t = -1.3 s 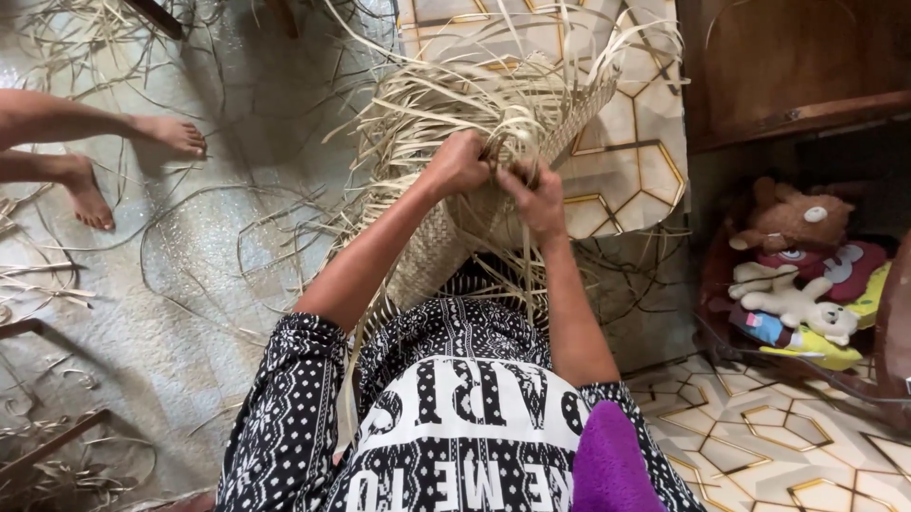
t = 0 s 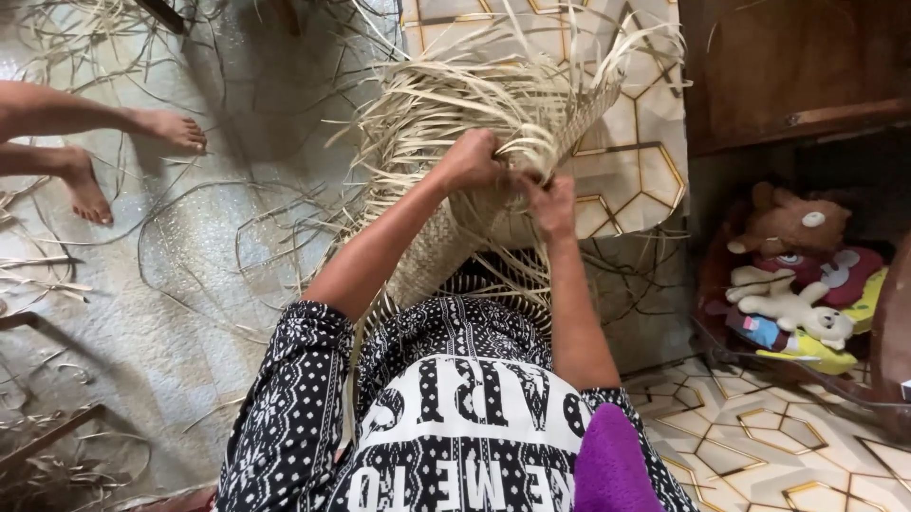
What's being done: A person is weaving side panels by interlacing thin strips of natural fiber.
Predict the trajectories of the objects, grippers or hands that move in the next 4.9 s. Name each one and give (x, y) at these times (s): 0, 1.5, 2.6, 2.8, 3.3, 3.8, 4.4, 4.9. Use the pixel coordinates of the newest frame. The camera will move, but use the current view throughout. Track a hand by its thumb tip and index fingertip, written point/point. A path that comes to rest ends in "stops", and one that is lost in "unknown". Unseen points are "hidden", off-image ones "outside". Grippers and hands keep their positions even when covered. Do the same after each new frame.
left hand: (502, 171)/(498, 171) (503, 163)/(501, 158) (514, 162)/(508, 162) (509, 161)/(503, 161) (512, 155)/(508, 153) (513, 165)/(506, 162) (507, 166)/(503, 165) (517, 168)/(517, 170)
right hand: (502, 171)/(509, 180) (504, 176)/(516, 181) (511, 157)/(526, 145) (504, 186)/(513, 176) (518, 168)/(518, 196) (535, 137)/(546, 141) (521, 171)/(528, 163) (516, 222)/(549, 171)

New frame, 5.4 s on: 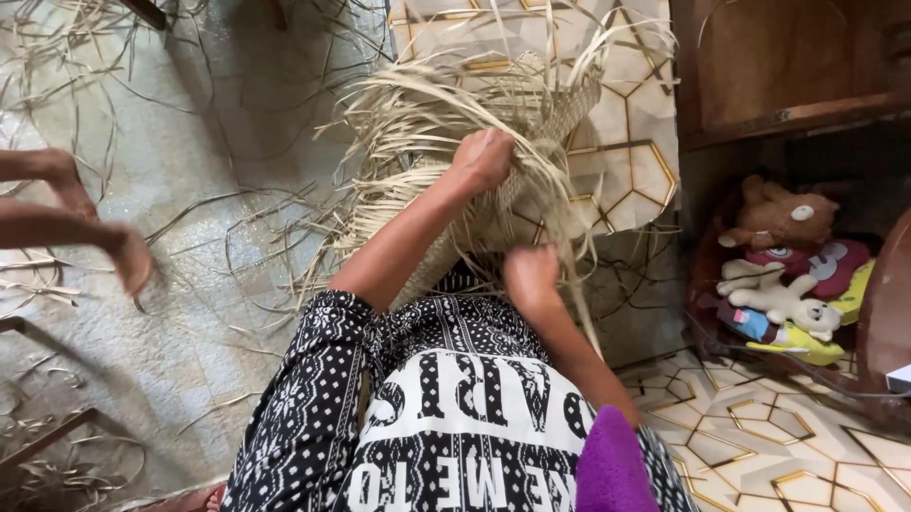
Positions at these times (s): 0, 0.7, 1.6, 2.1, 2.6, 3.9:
left hand: (506, 158)/(505, 163) (510, 164)/(505, 160) (364, 8)/(364, 10) (455, 173)/(451, 171) (462, 172)/(452, 177) (478, 168)/(461, 173)
right hand: (519, 264)/(523, 267) (505, 273)/(542, 232) (492, 268)/(500, 233) (489, 271)/(497, 256) (591, 370)/(608, 384) (516, 158)/(518, 153)

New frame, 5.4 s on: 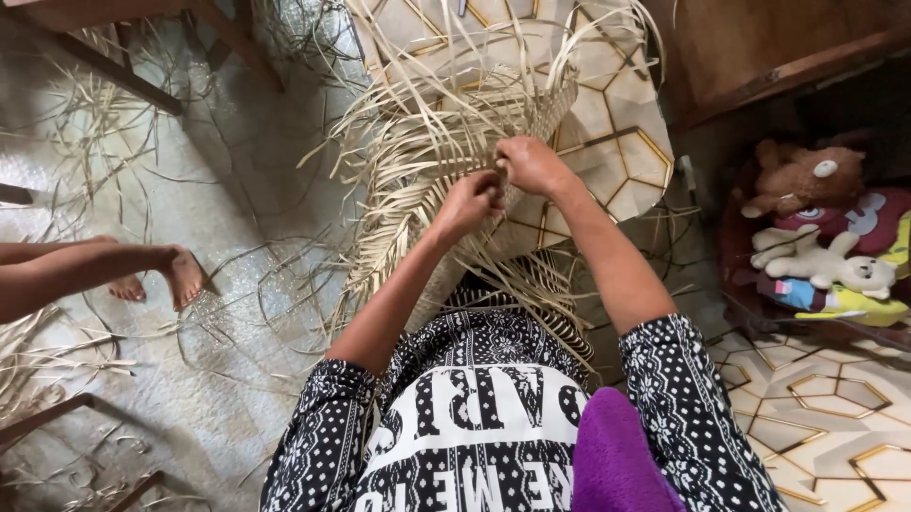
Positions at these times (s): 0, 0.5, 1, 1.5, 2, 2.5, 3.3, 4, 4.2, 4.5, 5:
partly woven straw panel with loose strips: (467, 179) (461, 179) (465, 183) (456, 182) (447, 193) (455, 192) stops
left hand: (496, 192)/(505, 182) (488, 163)/(494, 179) (487, 164)/(486, 166) (421, 183)/(422, 187) (232, 225)/(236, 227) (432, 179)/(422, 180) (447, 196)/(452, 201) (457, 200)/(460, 203) (457, 197)/(454, 195) (455, 196)/(449, 195) (457, 192)/(456, 189)
right hand: (499, 164)/(506, 167) (885, 173)/(886, 197) (516, 161)/(524, 133) (477, 161)/(476, 156) (476, 163)/(476, 158) (490, 170)/(489, 161) (453, 171)/(457, 180) (467, 225)/(468, 218) (484, 201)/(488, 201) (466, 209)/(465, 206) (483, 151)/(483, 145)

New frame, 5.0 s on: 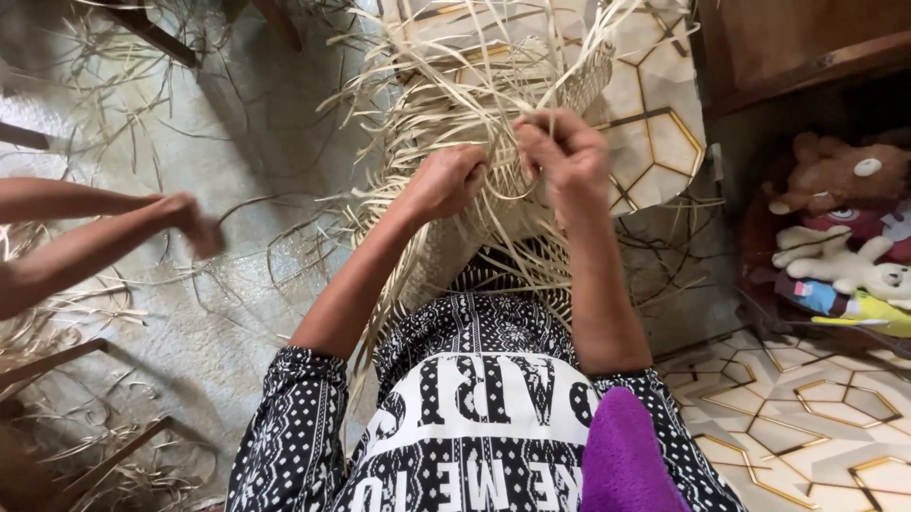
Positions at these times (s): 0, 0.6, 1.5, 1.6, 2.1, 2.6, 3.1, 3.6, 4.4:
left hand: (480, 176)/(479, 173) (482, 169)/(473, 175) (478, 175)/(475, 174) (475, 172)/(475, 176) (485, 164)/(476, 168) (485, 165)/(474, 170) (489, 158)/(478, 166) (490, 159)/(487, 160) (480, 162)/(476, 162)
right hand: (516, 136)/(516, 129) (500, 173)/(519, 196) (476, 159)/(492, 162) (477, 164)/(490, 165) (496, 179)/(496, 200) (492, 144)/(501, 148) (510, 157)/(521, 156) (501, 141)/(506, 140) (488, 147)/(493, 150)

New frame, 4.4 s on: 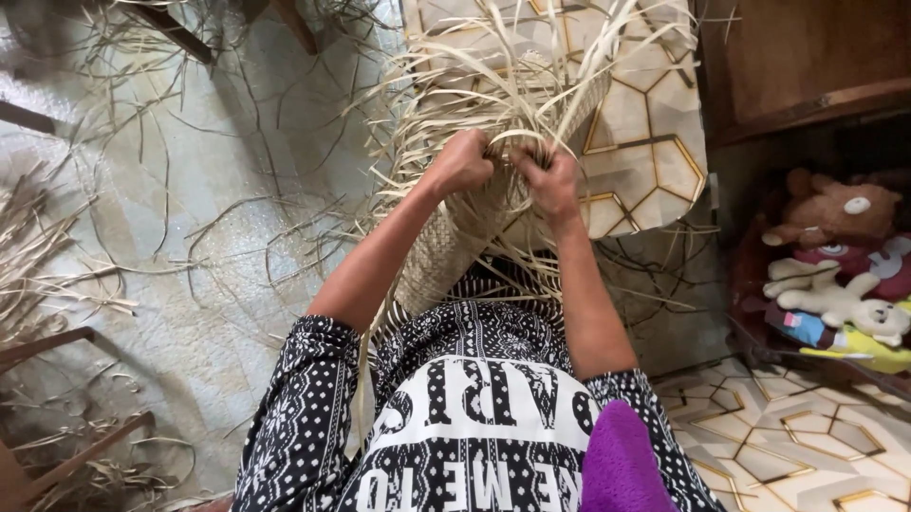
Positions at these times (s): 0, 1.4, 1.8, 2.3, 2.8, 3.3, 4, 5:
left hand: (493, 172)/(488, 172) (512, 178)/(506, 182) (511, 174)/(501, 177) (513, 173)/(502, 172) (513, 167)/(506, 167) (512, 166)/(504, 162) (521, 170)/(513, 170) (526, 173)/(517, 170)
right hand: (504, 156)/(509, 160) (505, 192)/(512, 198) (522, 179)/(524, 179) (514, 163)/(519, 159) (525, 157)/(525, 160) (515, 175)/(526, 170) (534, 161)/(541, 164) (545, 179)/(545, 192)

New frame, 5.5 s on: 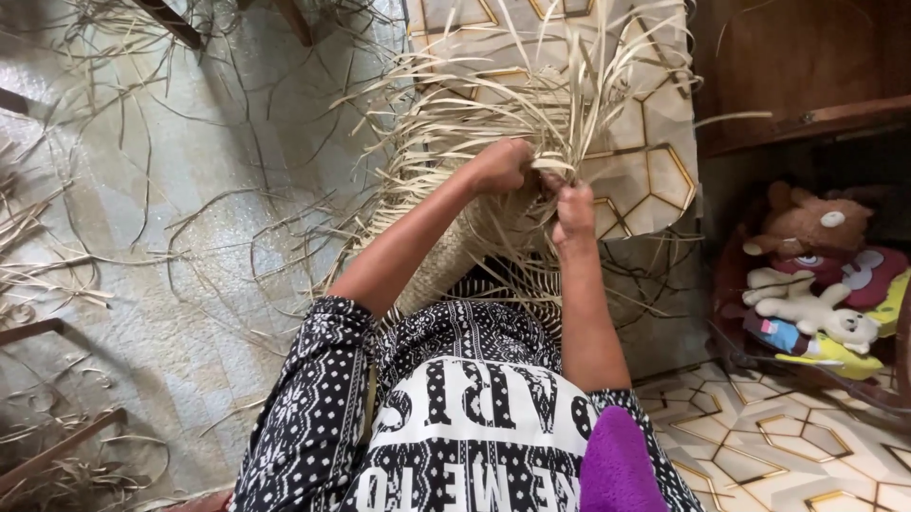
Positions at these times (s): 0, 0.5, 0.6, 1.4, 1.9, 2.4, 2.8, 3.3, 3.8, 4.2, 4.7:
left hand: (517, 179)/(521, 176) (519, 172)/(518, 166) (520, 172)/(517, 169) (521, 170)/(517, 169) (525, 171)/(522, 166) (524, 171)/(526, 165) (538, 174)/(530, 172) (532, 165)/(533, 170) (544, 177)/(537, 177) (543, 178)/(536, 177) (537, 169)/(533, 166)
right hand: (547, 175)/(551, 172) (537, 164)/(544, 162) (537, 167)/(546, 159) (541, 173)/(546, 166) (544, 161)/(549, 156) (544, 179)/(551, 175) (628, 218)/(649, 241) (499, 238)/(523, 227) (514, 282)/(548, 255) (475, 258)/(532, 205) (500, 261)/(515, 248)

